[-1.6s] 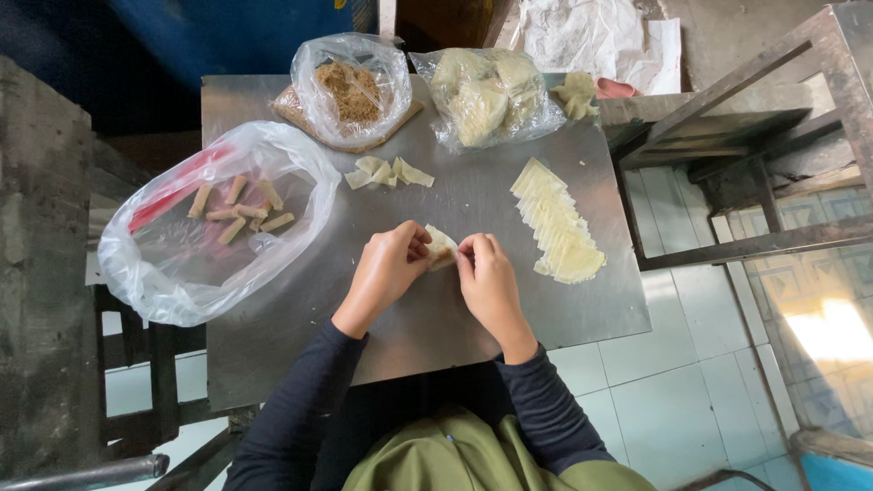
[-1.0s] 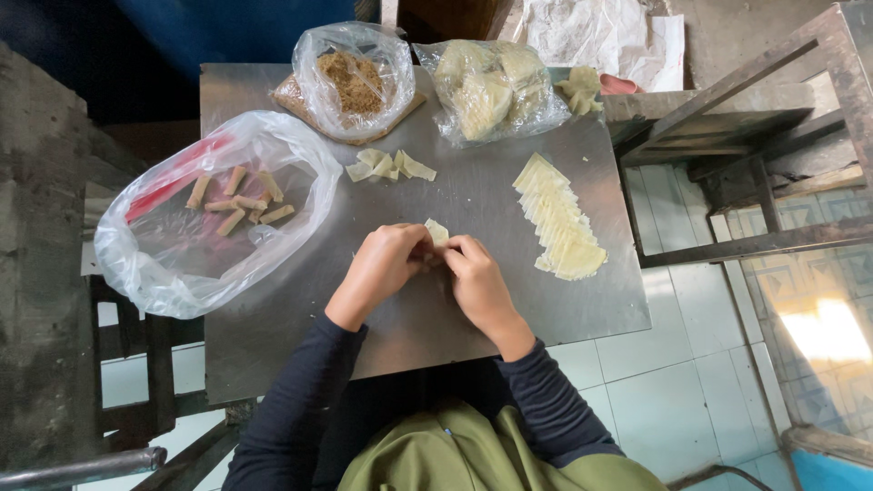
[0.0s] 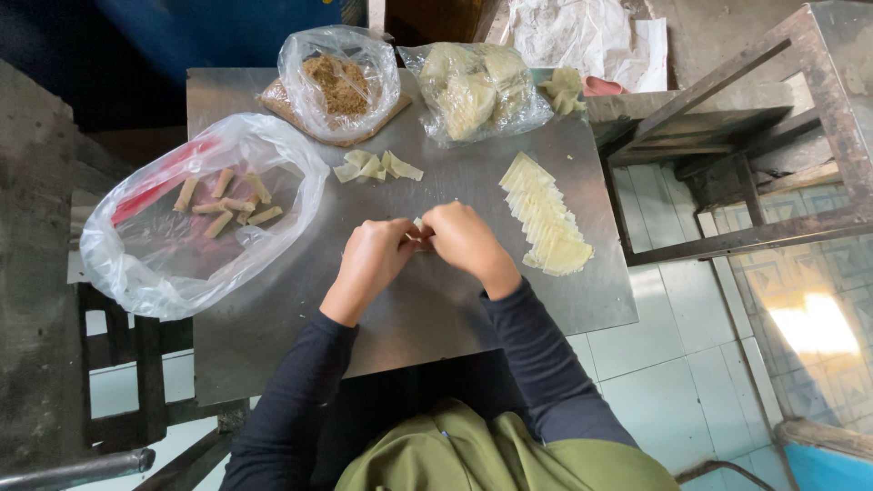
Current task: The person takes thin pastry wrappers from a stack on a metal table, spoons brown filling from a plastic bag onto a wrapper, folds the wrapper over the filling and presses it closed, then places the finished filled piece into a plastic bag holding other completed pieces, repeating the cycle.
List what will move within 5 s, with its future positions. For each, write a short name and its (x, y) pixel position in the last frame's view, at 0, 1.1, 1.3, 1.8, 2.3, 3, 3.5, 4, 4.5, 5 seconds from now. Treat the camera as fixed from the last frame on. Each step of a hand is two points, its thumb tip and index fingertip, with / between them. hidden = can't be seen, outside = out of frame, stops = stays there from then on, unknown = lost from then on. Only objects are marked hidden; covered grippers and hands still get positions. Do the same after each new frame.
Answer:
thin pastry wrapper: (420, 232) (422, 231) (420, 228) (420, 224) (415, 207) (326, 200) (240, 194) stops
thin pastry wrapper: hidden hidden hidden hidden hidden (562, 254) (558, 244) (593, 208) (427, 230) (437, 231)
left hand: (415, 243)/(418, 233) (415, 243)/(416, 243) (415, 231)/(404, 225) (410, 223)/(404, 219) (400, 180)/(389, 178) (320, 192)/(322, 181) (533, 265)/(531, 262) (527, 269)/(533, 254) (414, 227)/(401, 222) (429, 230)/(417, 229)
right hand: (428, 240)/(427, 235) (428, 238)/(432, 234) (424, 230)/(434, 225) (425, 217)/(430, 214) (423, 184)/(434, 180) (551, 283)/(555, 270) (551, 270)/(549, 260) (602, 193)/(600, 192) (413, 178)/(419, 172) (376, 88)/(372, 88)

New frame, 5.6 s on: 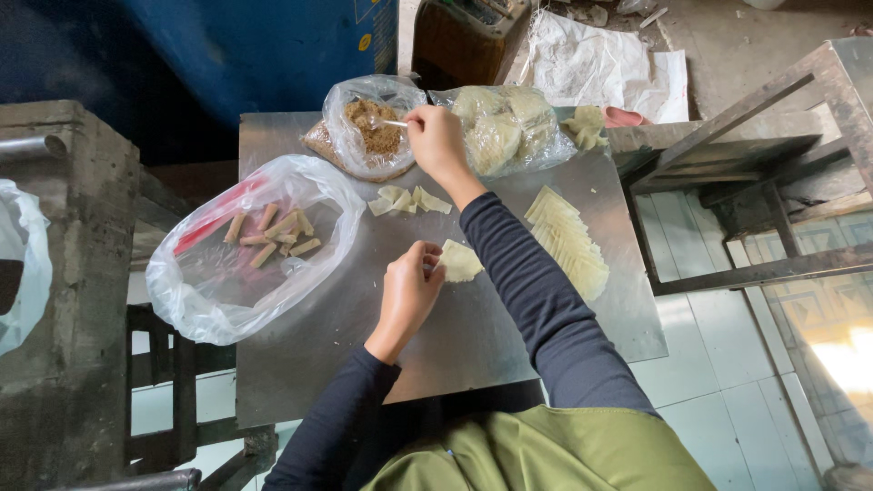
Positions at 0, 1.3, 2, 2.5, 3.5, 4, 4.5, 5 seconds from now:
small clear plastic spoon: (391, 123) (415, 131) (477, 264) (476, 267) (486, 202) (385, 134) stops
left hand: (441, 267)/(436, 251) (434, 265)/(426, 248) (426, 266)/(420, 246) (427, 265)/(419, 246) (418, 263)/(425, 245) (445, 269)/(439, 257) (446, 270)/(443, 266) (444, 275)/(442, 269)
right hand: (410, 117)/(404, 117) (436, 132)/(427, 130) (510, 268)/(500, 263) (522, 279)/(505, 265) (525, 219)/(523, 212) (470, 226)/(476, 218) (478, 264)/(484, 261) (465, 277)/(455, 267)

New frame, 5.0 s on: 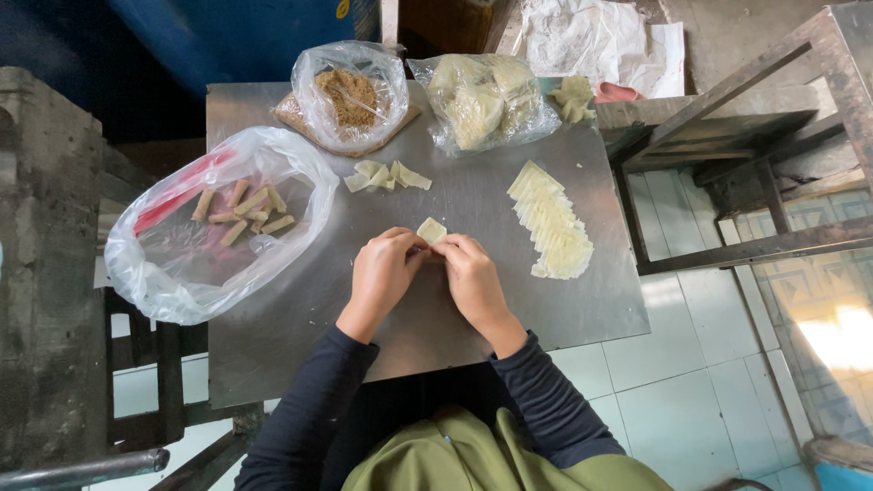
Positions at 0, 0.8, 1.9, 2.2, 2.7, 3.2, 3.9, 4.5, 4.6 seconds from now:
thin pastry wrapper: (432, 236) (432, 236) (435, 235) (434, 231) (431, 229) (430, 225) (289, 208) (252, 238) (252, 238)
left hand: (424, 253)/(423, 247) (422, 247)/(419, 243) (424, 252)/(418, 252) (427, 238)/(423, 232) (424, 234)/(413, 232) (417, 224)/(411, 220) (365, 198)/(366, 201) (404, 243)/(406, 220) (497, 273)/(509, 256)
right hand: (446, 255)/(436, 245) (436, 263)/(431, 250) (442, 249)/(444, 242) (438, 237)/(447, 232) (437, 230)/(447, 229) (436, 221)/(442, 218) (549, 222)/(554, 218) (555, 269)/(557, 268) (571, 252)/(571, 254)

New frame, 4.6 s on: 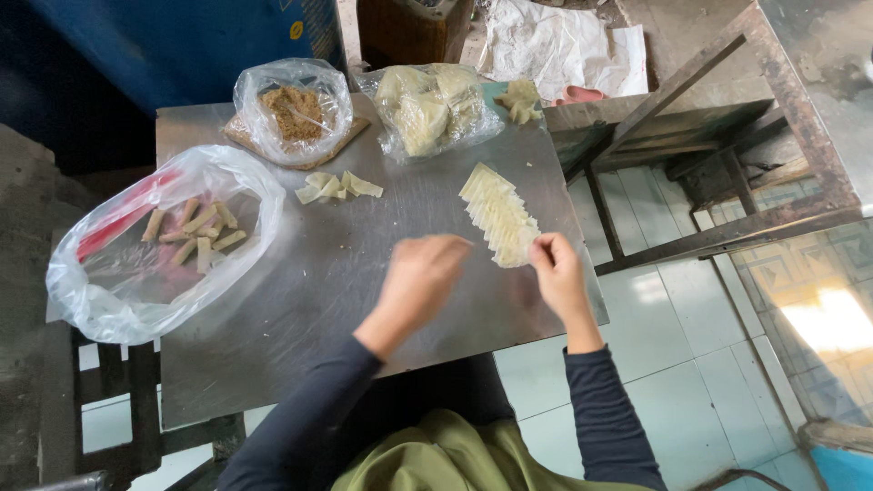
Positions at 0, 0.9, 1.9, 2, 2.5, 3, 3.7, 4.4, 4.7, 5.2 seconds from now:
thin pastry wrapper: (533, 250) (407, 241) stops
small clear plastic spoon: hidden hidden (331, 106) (331, 105) (327, 114) (390, 174) (419, 241) (414, 172) (307, 116) (307, 116)
left hand: (456, 271)/(466, 253) (391, 238)/(374, 235) (391, 255)/(384, 236) (391, 252)/(383, 233) (391, 254)/(382, 235) (382, 253)/(376, 231) (378, 249)/(369, 227) (365, 240)/(368, 223) (375, 249)/(372, 225) (390, 247)/(381, 226)
right hand: (532, 246)/(532, 247) (361, 145)/(366, 138) (354, 108)/(350, 103) (357, 109)/(353, 104) (351, 117)/(347, 114) (433, 185)/(424, 179) (461, 246)/(444, 237) (449, 190)/(446, 184) (337, 119)/(337, 97) (423, 247)/(429, 238)

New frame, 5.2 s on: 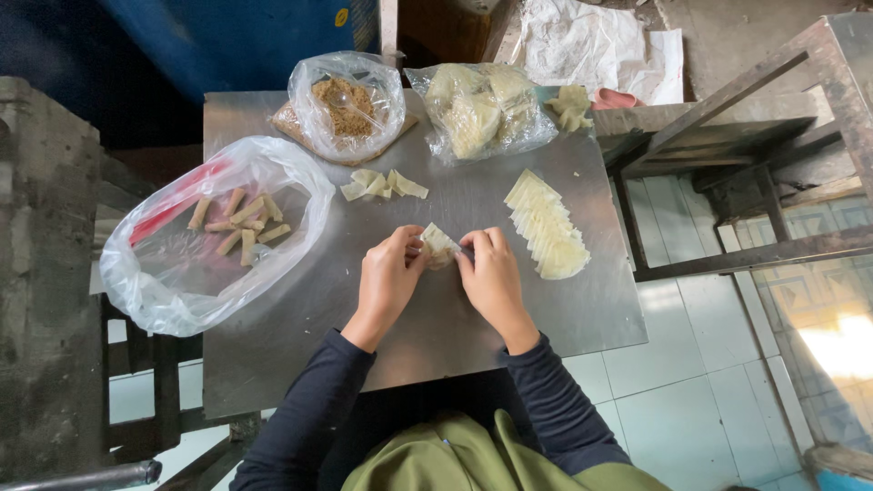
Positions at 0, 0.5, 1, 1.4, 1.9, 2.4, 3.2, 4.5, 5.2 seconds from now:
thin pastry wrapper: (438, 247) (432, 243) (435, 244) (435, 243) (432, 244) (431, 240) (431, 237) (434, 226) (237, 228)
left hand: (428, 252)/(420, 229) (424, 250)/(416, 231) (425, 249)/(417, 233) (427, 248)/(417, 235) (420, 253)/(419, 239) (415, 266)/(421, 250) (422, 252)/(422, 248) (424, 223)/(415, 219) (315, 195)/(309, 201)
right hand: (460, 254)/(466, 245) (442, 260)/(444, 245) (450, 258)/(452, 238) (446, 260)/(447, 242) (441, 262)/(444, 243) (443, 266)/(430, 245) (436, 247)/(437, 241) (441, 221)/(446, 215) (577, 236)/(577, 233)

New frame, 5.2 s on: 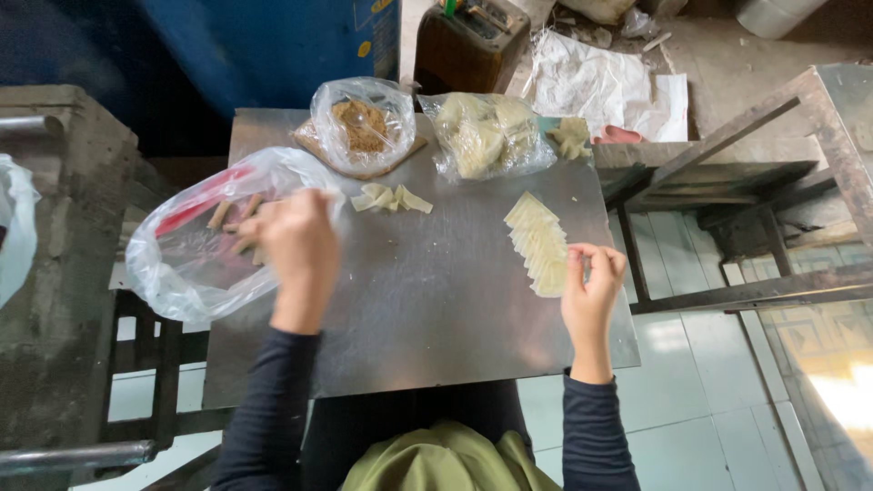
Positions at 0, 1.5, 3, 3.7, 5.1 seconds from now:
thin pastry wrapper: hidden (563, 226) (442, 259) (435, 259) (433, 260)
small clear plastic spoon: hidden hidden (384, 126) (447, 199) (477, 227)
left hand: (325, 202)/(320, 207) (507, 268)/(510, 256) (426, 263)/(421, 246) (411, 259)/(409, 242) (399, 253)/(409, 241)
right hand: (570, 253)/(570, 250) (570, 217)/(570, 216) (406, 122)/(398, 125) (489, 209)/(480, 206) (512, 245)/(506, 233)

